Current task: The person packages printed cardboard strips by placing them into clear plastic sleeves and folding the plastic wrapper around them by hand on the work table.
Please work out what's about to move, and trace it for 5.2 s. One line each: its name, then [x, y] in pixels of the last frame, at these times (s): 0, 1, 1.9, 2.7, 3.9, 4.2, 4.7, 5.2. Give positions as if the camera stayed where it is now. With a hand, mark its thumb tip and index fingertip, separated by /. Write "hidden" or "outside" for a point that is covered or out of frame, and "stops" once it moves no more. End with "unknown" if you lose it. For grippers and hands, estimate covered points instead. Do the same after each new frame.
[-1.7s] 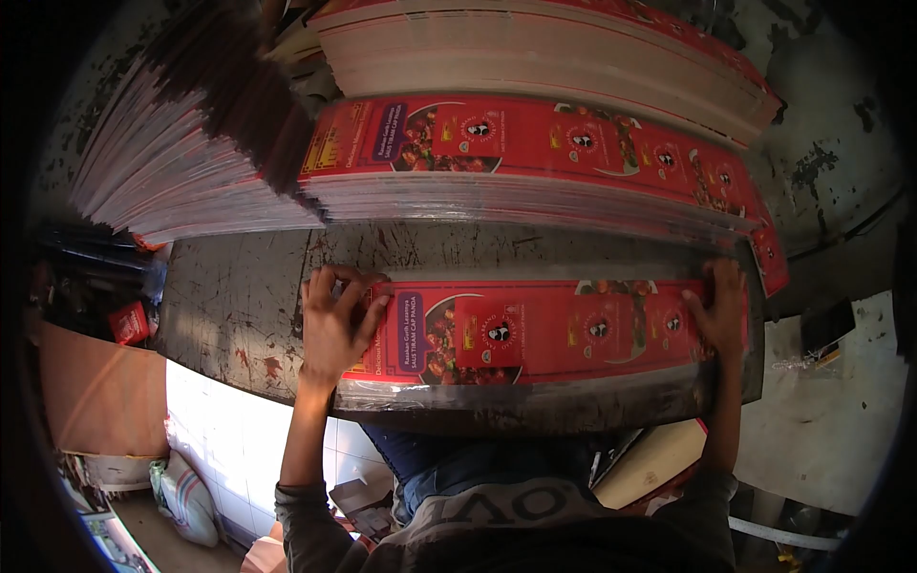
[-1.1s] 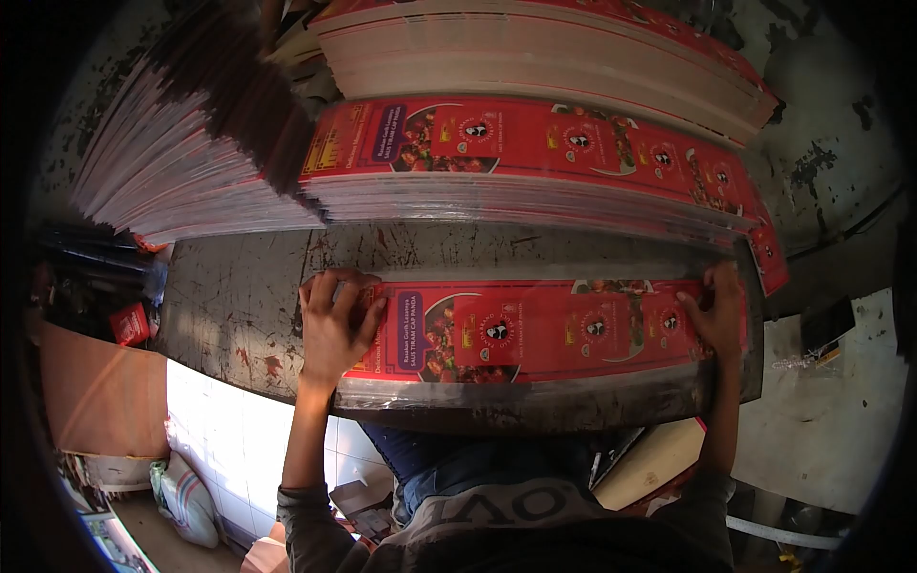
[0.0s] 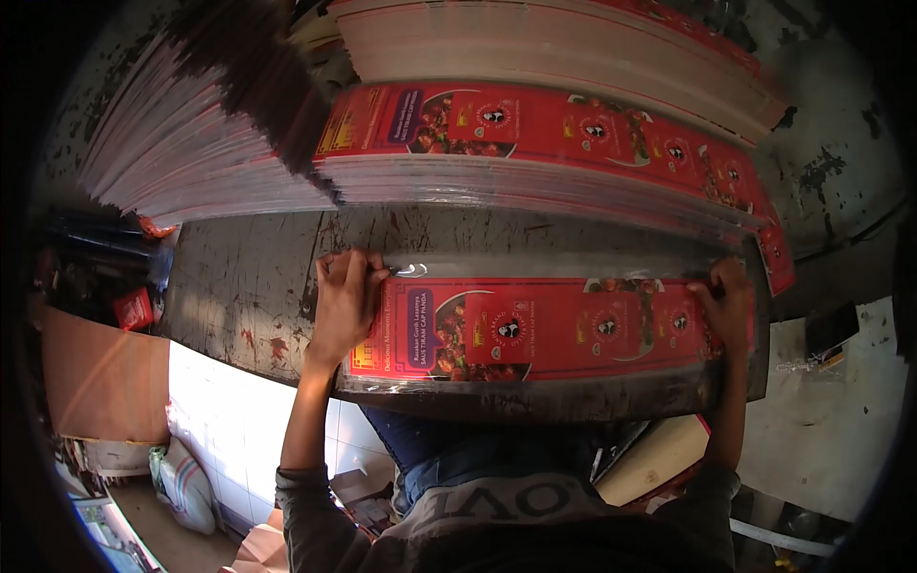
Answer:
red printed cardboard strip in clear sleeve: [552, 328] [553, 329] [552, 413] [553, 124] [563, 124] stops
red printed cardboard strip: outside outside outside outside [640, 175] [590, 306] [554, 322] [555, 324]
left hand: [379, 272]/[375, 269] [393, 272]/[381, 268] [368, 410]/[376, 386] [428, 187]/[419, 136] [257, 195]/[328, 146] [346, 280]/[367, 253] [349, 313]/[351, 287] [336, 323]/[330, 294]
right hand: [688, 284]/[719, 284] [697, 276]/[704, 276] [762, 381]/[777, 364] [622, 168]/[649, 114] [691, 193]/[677, 153] [621, 376]/[641, 287] [558, 392]/[603, 311] [573, 358]/[625, 277]

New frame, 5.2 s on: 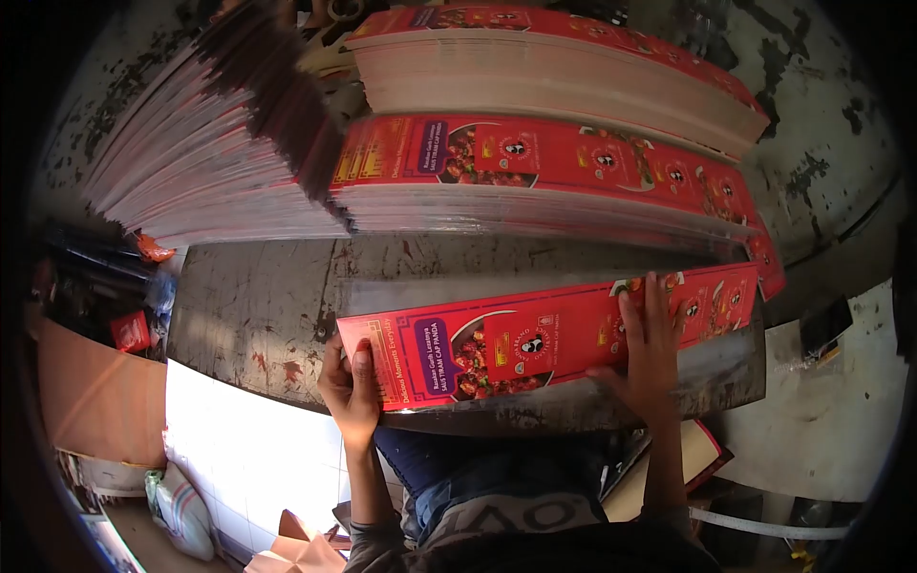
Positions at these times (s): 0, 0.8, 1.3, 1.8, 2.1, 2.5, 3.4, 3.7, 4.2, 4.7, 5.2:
red printed cardboard strip: [570, 332] [592, 320] [603, 309] [542, 217] [353, 224] [349, 311] [574, 274] [580, 277] [574, 295] [579, 317] [577, 319]
clear plastic sleeve: [530, 285] [530, 285] [553, 354] [565, 349] [561, 354] [564, 383] [558, 357] [563, 354] [563, 355] [570, 353] [570, 344]
left hand: [357, 344]/[349, 317] [397, 335]/[369, 294] [398, 328]/[395, 299] [386, 343]/[403, 318] [387, 350]/[396, 340] [385, 357]/[385, 340] [364, 304]/[349, 283] [368, 307]/[358, 297] [367, 304]/[361, 290] [367, 302]/[358, 284] [433, 312]/[423, 268]
right hand: [582, 371]/[625, 292] [653, 334]/[688, 313] [668, 323]/[691, 298] [595, 237]/[623, 201] [320, 209]/[365, 148] [272, 307]/[288, 239] [606, 268]/[633, 242] [602, 271]/[628, 245] [598, 289]/[616, 262] [600, 338]/[589, 272] [650, 331]/[666, 282]

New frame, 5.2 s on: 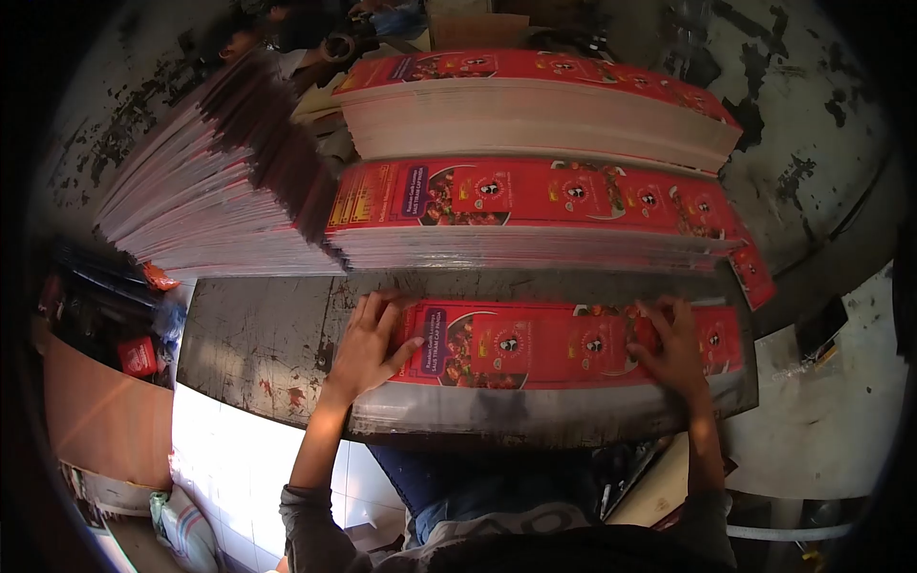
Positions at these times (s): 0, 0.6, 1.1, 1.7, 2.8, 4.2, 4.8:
red printed cardboard strip: [553, 344] [550, 357] [550, 371] [550, 366] [555, 390] [527, 197] [523, 197]
clear plastic sleeve: [553, 367] [550, 370] [550, 374] [550, 369] [554, 397] [527, 203] [522, 203]
left hand: [420, 341]/[411, 302] [425, 344]/[408, 299] [425, 355]/[406, 321] [412, 332]/[398, 324] [332, 355]/[364, 333] [380, 363]/[381, 339] [379, 363]/[381, 340]
right hand: [630, 351]/[642, 303] [626, 348]/[644, 302] [627, 348]/[645, 308] [637, 337]/[656, 319] [675, 357]/[695, 361] [608, 166]/[624, 166] [611, 130]/[630, 112]

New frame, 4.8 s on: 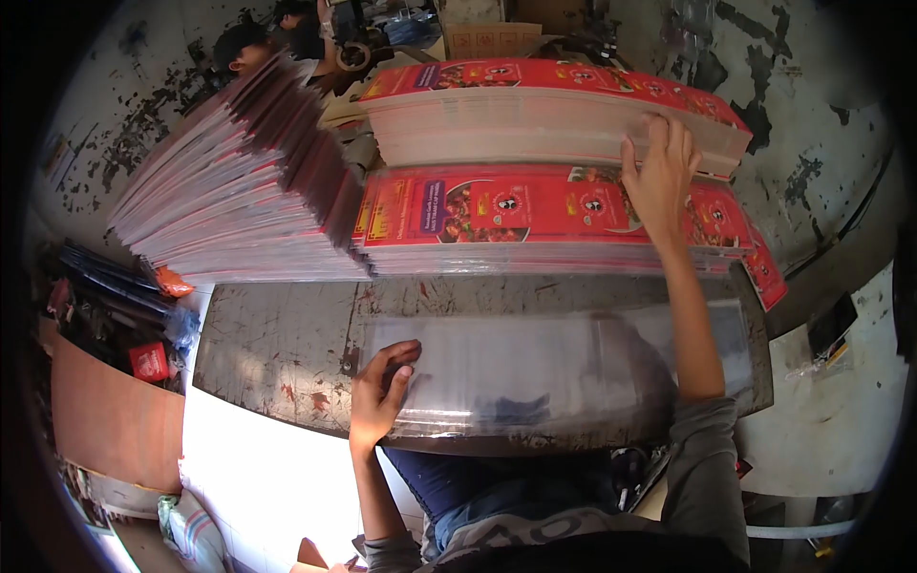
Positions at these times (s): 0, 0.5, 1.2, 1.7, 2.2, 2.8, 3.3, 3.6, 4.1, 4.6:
red printed cardboard strip: [547, 74] [550, 81] [595, 355] [577, 403] [575, 403] [580, 399] [633, 350] [613, 288] [438, 321] [416, 337]
clear plastic sleeve: [559, 371] [559, 371] [559, 371] [559, 371] [559, 371] [559, 371] [563, 386] [567, 397] [577, 429] [585, 415]
left hand: [407, 367]/[409, 344] [405, 363]/[407, 342] [382, 388]/[387, 356] [429, 377]/[419, 335] [432, 373]/[418, 332] [432, 376]/[410, 327] [419, 371]/[423, 340] [418, 377]/[434, 354] [436, 392]/[440, 387] [435, 394]/[433, 391]
right hand: [631, 138]/[648, 120] [599, 106]/[604, 85] [659, 359]/[649, 335] [608, 464]/[628, 380] [580, 464]/[597, 380] [553, 444]/[564, 371] [618, 356]/[669, 319] [610, 293]/[646, 258] [393, 328]/[406, 273] [353, 359]/[354, 306]

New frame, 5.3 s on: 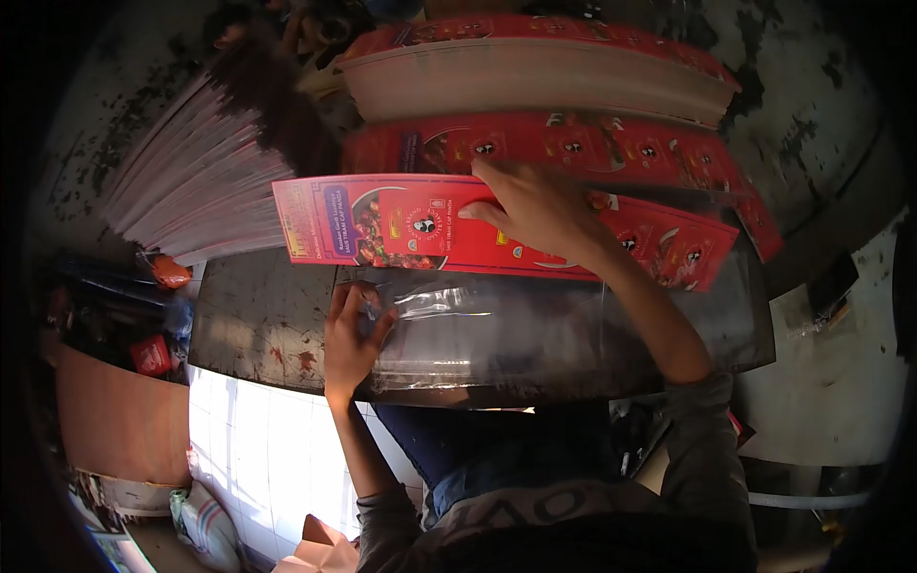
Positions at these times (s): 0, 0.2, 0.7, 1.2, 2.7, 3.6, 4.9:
red printed cardboard strip: [487, 226] [486, 234] [498, 235] [548, 238] [550, 238] [547, 244] [545, 249]
clear plastic sleeve: [559, 331] [555, 333] [556, 335] [550, 332] [544, 324] stops
left hand: [383, 307]/[367, 296] [384, 303]/[374, 298] [380, 298]/[372, 291] [381, 302]/[375, 287] [368, 297]/[360, 276] stops
right hand: [465, 215]/[487, 182] [463, 221]/[481, 187] [478, 222]/[482, 183] [546, 228]/[557, 191] [544, 238]/[566, 197] [546, 242]/[567, 202] [546, 249]/[570, 213]

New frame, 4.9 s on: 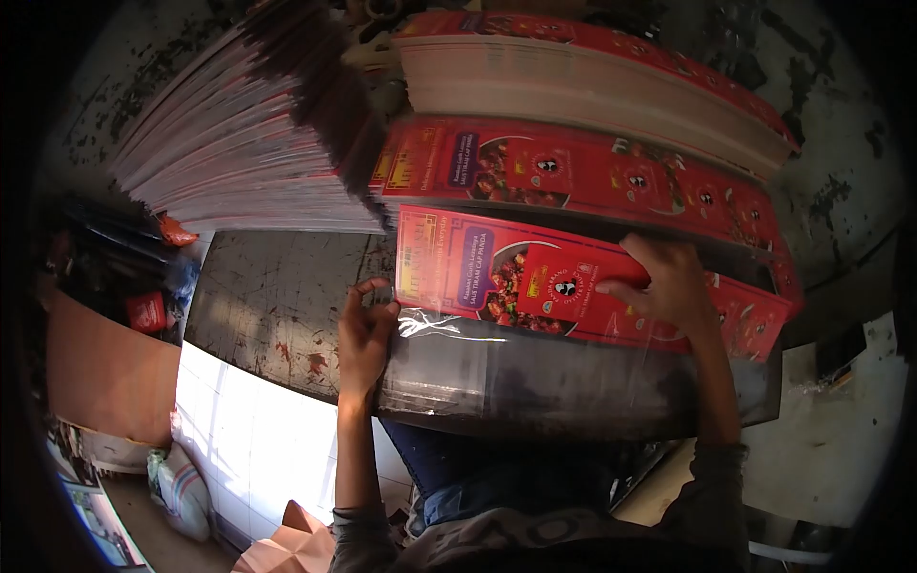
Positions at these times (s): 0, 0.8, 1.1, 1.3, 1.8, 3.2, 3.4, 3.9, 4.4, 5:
red printed cardboard strip: [605, 294] [599, 310] [601, 322] [601, 322] [593, 326] [589, 341] [588, 348] [589, 346] [591, 349] [588, 357]
clear plastic sleeve: [580, 367] [589, 365] [595, 364] [596, 364] [594, 353] [587, 358] stops
left hand: [393, 305]/[385, 284] [390, 303]/[390, 278] [391, 300]/[387, 278] [369, 298]/[357, 274] [458, 305]/[446, 263] [444, 285]/[428, 279] [445, 285]/[428, 281] [465, 321]/[455, 295] [470, 340]/[463, 285] [470, 330]/[457, 296]
right hand: [599, 288]/[629, 254] [588, 318]/[603, 275] [594, 321]/[595, 274] [689, 277]/[691, 238] [729, 311]/[745, 290] [727, 307]/[745, 303] [728, 309]/[746, 309] [712, 325]/[730, 311] [691, 338]/[717, 309] [684, 348]/[716, 316]

